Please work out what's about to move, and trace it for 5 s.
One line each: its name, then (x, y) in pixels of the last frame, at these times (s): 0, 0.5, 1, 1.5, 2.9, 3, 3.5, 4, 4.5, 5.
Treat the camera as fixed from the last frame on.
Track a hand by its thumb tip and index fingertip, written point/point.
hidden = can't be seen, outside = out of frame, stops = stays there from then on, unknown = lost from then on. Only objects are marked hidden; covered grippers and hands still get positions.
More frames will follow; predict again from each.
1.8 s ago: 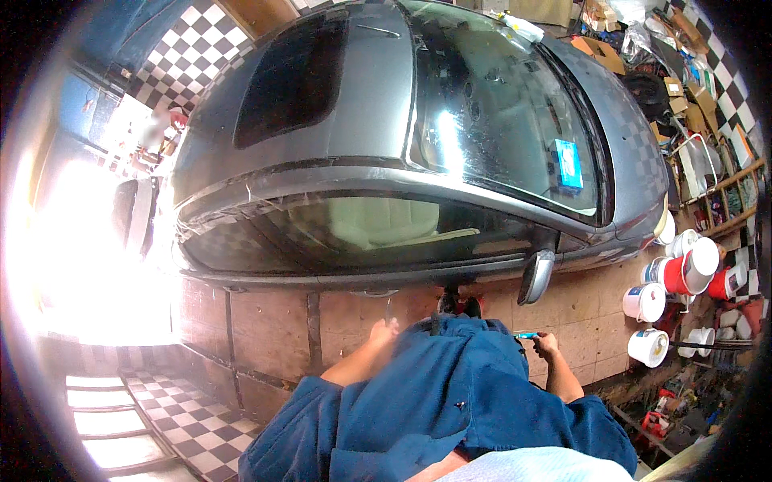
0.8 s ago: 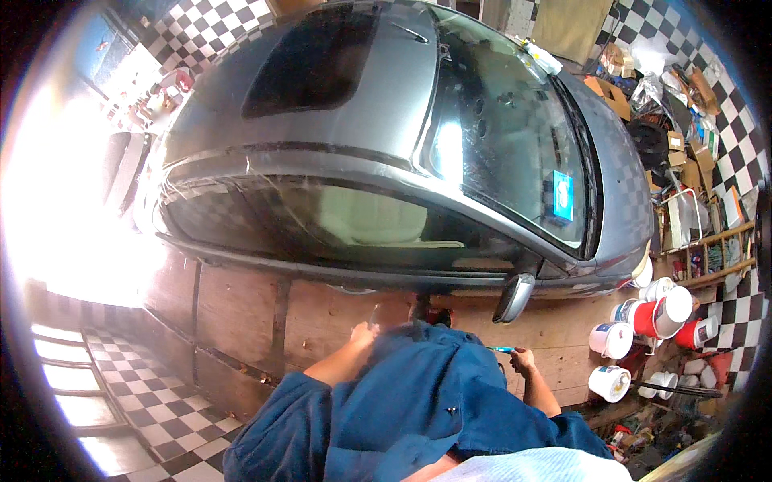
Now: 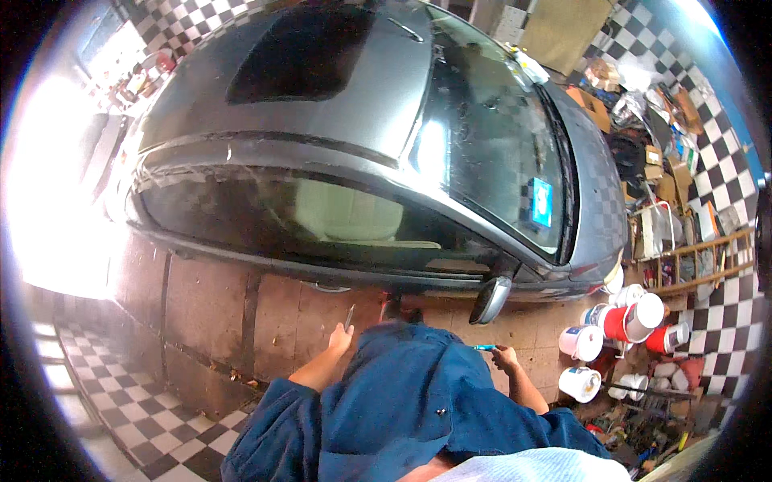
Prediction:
teal-handled squeegee with yellow and green blade: (484, 348) (481, 347) (483, 336) (484, 324) (480, 311) (479, 310) (483, 319) (486, 328) (427, 291) (413, 294)
slim metal utility knife: (349, 318) (352, 315) (358, 319) (353, 333) (342, 335) (340, 332) (346, 316) (342, 323) (364, 289) (363, 290)
left hand: (352, 325)/(344, 329) (354, 325)/(352, 328) (363, 328)/(359, 331) (361, 339)/(357, 349) (349, 339)/(347, 348) (347, 335)/(347, 344) (352, 321)/(350, 330) (348, 329)/(345, 336) (384, 298)/(377, 293) (392, 304)/(378, 306)
right hand: (491, 349)/(492, 347) (489, 348)/(487, 351) (495, 337)/(494, 337) (490, 326)/(491, 327) (492, 328)/(497, 329) (489, 312)/(492, 316) (491, 321)/(491, 323) (495, 326)/(494, 331) (453, 291)/(438, 285) (427, 305)/(423, 281)

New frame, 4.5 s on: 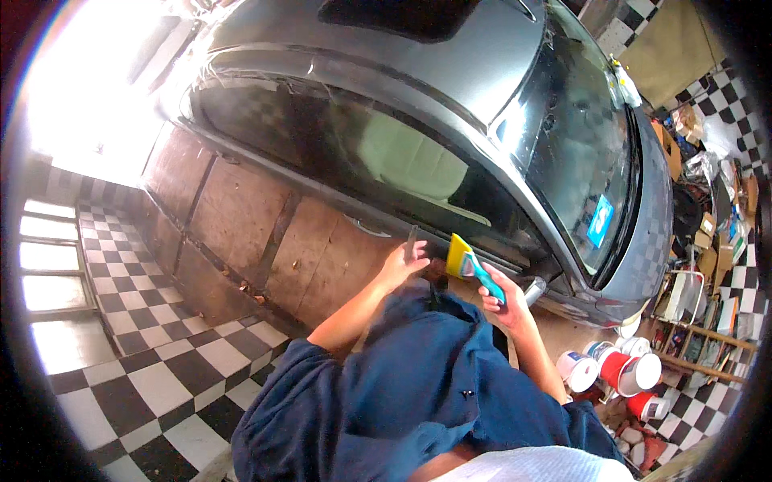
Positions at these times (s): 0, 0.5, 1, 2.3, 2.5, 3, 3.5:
teal-handled squeegee with yellow and green blade: (472, 266) (460, 265) (459, 266) (521, 199) (512, 184) (501, 134) (511, 67)
slim metal utility knife: (410, 243) (411, 244) (411, 251) (325, 284) (306, 297) hidden hidden
left hand: (428, 259)/(421, 251) (434, 267)/(420, 265) (420, 266)/(425, 272) (331, 286)/(332, 290) (312, 298)/(313, 303) (282, 314)/(284, 320) (271, 272)/(272, 277)
right hand: (497, 275)/(484, 264) (470, 281)/(473, 256) (465, 266)/(467, 256) (529, 206)/(531, 194) (520, 185)/(526, 178) (503, 123)/(512, 127) (503, 62)/(519, 61)

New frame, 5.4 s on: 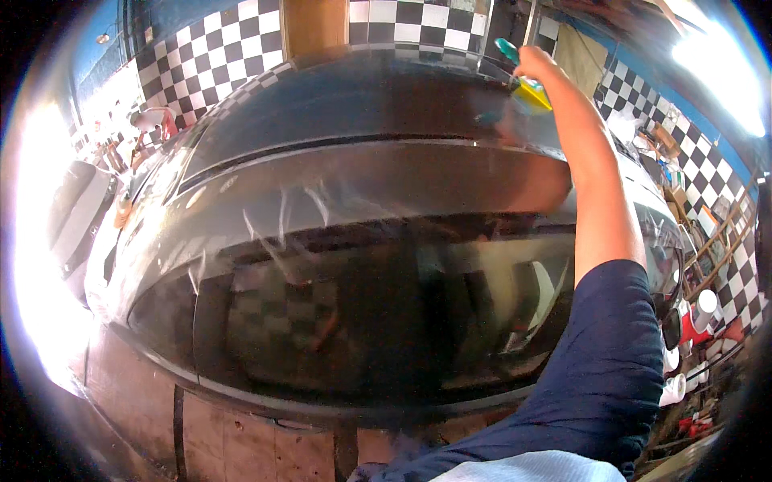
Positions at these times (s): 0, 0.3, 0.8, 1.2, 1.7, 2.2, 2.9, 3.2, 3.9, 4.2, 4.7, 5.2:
teal-handled squeegee with yellow and green blade: (523, 77) (525, 43) (432, 46) (317, 91) (302, 75) (242, 79) (196, 137) (107, 269) (119, 371) (109, 371) (91, 350) (117, 353)
slim metal utility knife: hidden hidden (234, 478) (217, 477) outside (217, 477) (181, 436) (171, 424) (108, 375) (104, 372) (88, 355) (113, 352)
black squeegee: hidden hidden hidden (113, 261) (113, 261) (113, 261) (113, 261) (113, 261) (113, 261) (113, 261) (99, 263) (124, 378)
left hand: (287, 445)/(289, 453) (281, 436)/(282, 444) (258, 452)/(259, 459) (226, 470)/(228, 476) outside (224, 477)/outside (188, 440)/(189, 445) (178, 430)/(180, 432) (109, 376)/(114, 378) (106, 375)/(109, 377) (93, 354)/(96, 353) (121, 368)/(129, 369)
right hand: (514, 73)/(522, 64) (519, 31)/(530, 29) (414, 30)/(425, 29) (297, 91)/(322, 77) (278, 72)/(291, 57) (219, 84)/(233, 65) (179, 126)/(197, 117) (101, 267)/(108, 257) (126, 379)/(116, 364) (109, 336)/(96, 328) (100, 269)/(105, 259) (120, 398)/(131, 376)

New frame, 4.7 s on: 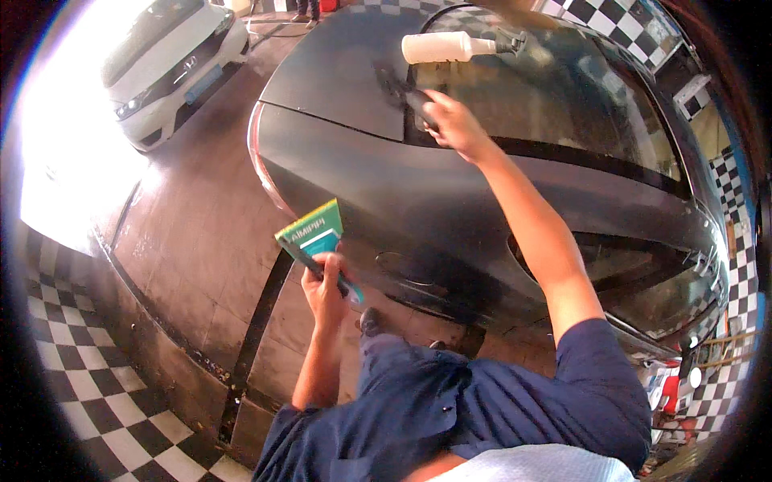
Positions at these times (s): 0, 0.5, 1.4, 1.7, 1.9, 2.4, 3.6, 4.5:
teal-handled squeegee with yellow and green blade: (321, 247) (568, 284) (652, 164) (613, 127) (595, 120) (625, 151) (653, 170) (642, 171)
slim metal utility knife: (302, 257) (559, 283) (603, 148) (609, 108) (610, 85) hidden (660, 152) (651, 162)
black squeegee: (405, 95) (594, 320) (734, 315) (740, 298) (739, 274) (729, 218) (701, 136) (701, 122)
left hand: (333, 256)/(337, 252) (569, 305)/(569, 305) (656, 150)/(660, 150) (621, 113)/(622, 106) (603, 103)/(604, 98) (639, 138)/(632, 125) (661, 158)/(658, 148) (655, 160)/(646, 144)
right hand: (431, 110)/(426, 96) (643, 343)/(614, 315) (737, 310)/(739, 306) (742, 289)/(741, 290) (739, 265)/(739, 266) (726, 210)/(729, 210) (701, 155)/(698, 144) (697, 138)/(699, 134)

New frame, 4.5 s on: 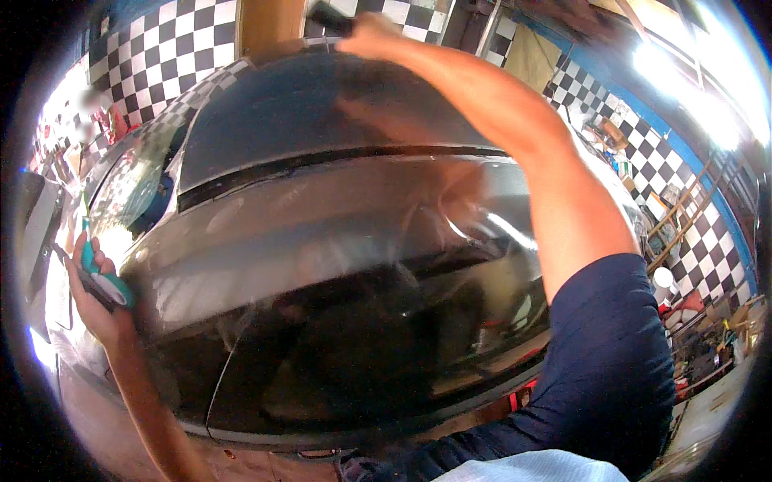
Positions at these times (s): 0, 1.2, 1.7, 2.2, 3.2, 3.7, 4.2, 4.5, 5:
teal-handled squeegee with yellow and green blade: (94, 268) (95, 260) (105, 244) (103, 439) (186, 463) (432, 459) outside outside outside
slim metal utility knife: (70, 264) (61, 248) (74, 243) hidden hidden (448, 460) outside outside outside
black squeegee: (337, 23) (362, 13) (326, 27) (269, 1) (377, 462) (472, 471) (628, 327) (540, 90) (226, 76)
left hand: (71, 256)/(86, 231) (73, 246)/(92, 222) (78, 241)/(97, 218) unknown
right hand: (343, 50)/(362, 41) (342, 37)/(357, 36) (317, 56)/(340, 42) (248, 29)/(271, 12) (292, 405)/(286, 393) (475, 470)/(473, 471) (628, 312)/(629, 308) (516, 70)/(513, 61) (235, 88)/(239, 80)

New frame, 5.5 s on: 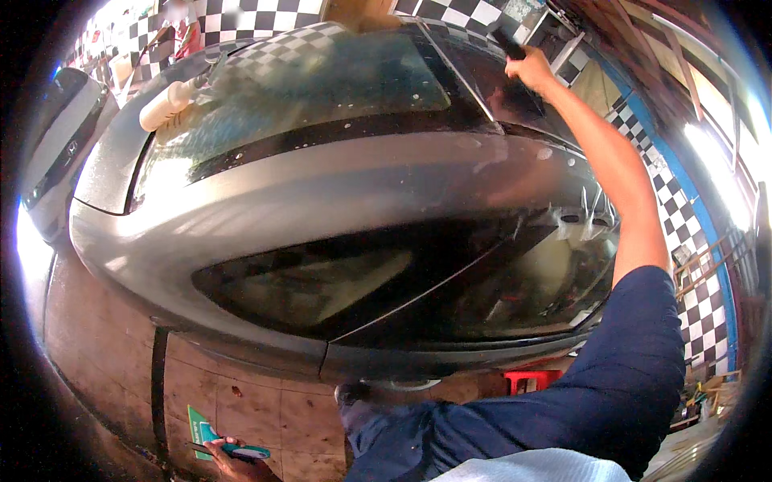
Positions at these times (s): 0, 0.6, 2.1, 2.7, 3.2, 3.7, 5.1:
teal-handled squeegee with yellow and green blade: (214, 440) (211, 442) (590, 398) (573, 401) (583, 408) (590, 391) (635, 335)
slim metal utility knife: (203, 449) (204, 458) (592, 395) (573, 406) hidden hidden hidden
black squeegee: (516, 63) (530, 61) (581, 419) (581, 411) (583, 421) (594, 397) (639, 335)
left hand: (211, 444)/(213, 438) (201, 448)/(208, 444) (596, 407)/(583, 409) (573, 420)/(566, 419) (581, 426)/(577, 424) (593, 404)/(585, 404) (641, 351)/(636, 343)
right hand: (496, 58)/(496, 55) (514, 60)/(519, 63) (574, 425)/(585, 413) (571, 418)/(573, 412) (587, 419)/(589, 415) outside (639, 358)/(635, 346)

